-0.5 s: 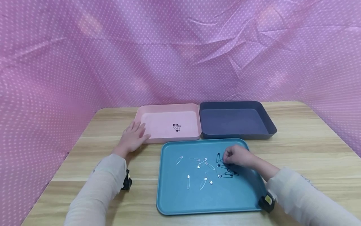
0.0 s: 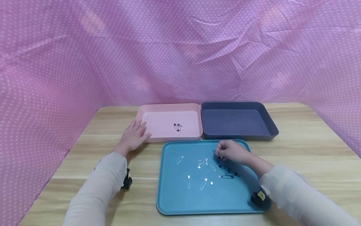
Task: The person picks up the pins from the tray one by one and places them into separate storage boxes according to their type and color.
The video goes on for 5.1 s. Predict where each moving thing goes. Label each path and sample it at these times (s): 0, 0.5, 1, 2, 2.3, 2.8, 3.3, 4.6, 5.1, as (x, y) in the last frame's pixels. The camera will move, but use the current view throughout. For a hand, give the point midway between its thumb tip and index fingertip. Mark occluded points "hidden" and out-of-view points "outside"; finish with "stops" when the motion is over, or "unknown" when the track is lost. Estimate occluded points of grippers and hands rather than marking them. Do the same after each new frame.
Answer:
black safety pin: (217, 154) (204, 143) (194, 130) (176, 123) (174, 128) stops
right hand: (214, 153) (201, 140) (193, 129) (176, 124) (174, 127) (173, 126) (180, 124) (197, 127) (207, 133)

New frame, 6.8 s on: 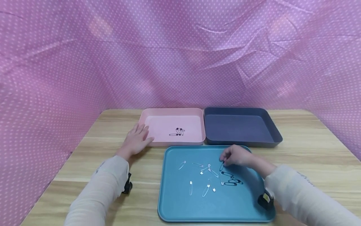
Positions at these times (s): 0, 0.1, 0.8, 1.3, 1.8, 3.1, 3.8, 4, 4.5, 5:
black safety pin: (222, 166) (222, 166) (219, 160) (212, 155) (206, 144) (182, 124) (175, 128) (173, 130) stops
right hand: (220, 162) (220, 162) (220, 160) (214, 156) (205, 145) (182, 125) (175, 128) stops

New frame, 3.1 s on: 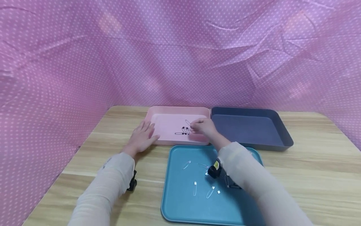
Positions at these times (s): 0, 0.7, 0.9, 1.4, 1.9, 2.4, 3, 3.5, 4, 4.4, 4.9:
black safety pin: (188, 123) (181, 128) (180, 129) stops
right hand: (188, 124) (181, 127) (180, 128) (179, 128) (182, 128) (188, 129) (200, 137) (212, 147) (223, 158) (226, 167) (228, 175)

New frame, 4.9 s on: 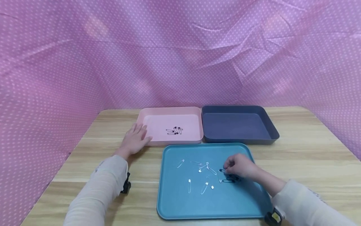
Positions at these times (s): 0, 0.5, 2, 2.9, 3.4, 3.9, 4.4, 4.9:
black safety pin: (224, 171) (223, 171) (201, 132) (184, 123) (181, 127) stops
right hand: (222, 170) (222, 170) (200, 133) (184, 123) (181, 124) (181, 122) (183, 125) (187, 130)

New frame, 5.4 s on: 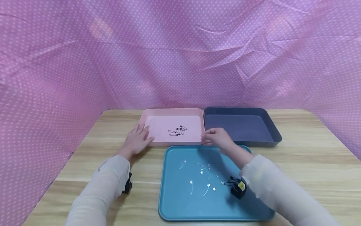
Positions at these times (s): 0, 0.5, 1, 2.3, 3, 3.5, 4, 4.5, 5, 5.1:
black safety pin: hidden (239, 181) (239, 181) (238, 180) (235, 175) (235, 174) (232, 166) (218, 149) (204, 130) (201, 127)
right hand: (199, 136) (211, 144) (220, 155) (234, 178) (234, 175) (233, 173) (231, 165) (217, 149) (204, 130) (202, 128)

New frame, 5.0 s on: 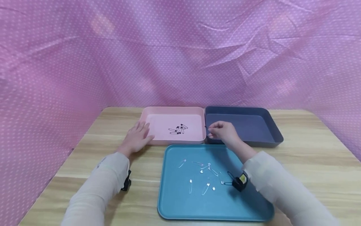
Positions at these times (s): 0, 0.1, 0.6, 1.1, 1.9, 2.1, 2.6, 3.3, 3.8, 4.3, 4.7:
black safety pin: (208, 128) (205, 126) (192, 123) (182, 124) (177, 126) stops
right hand: (207, 129) (205, 126) (192, 121) (181, 123) (177, 121) (179, 121) (187, 126) (206, 139) (220, 155) (228, 165) (231, 174)

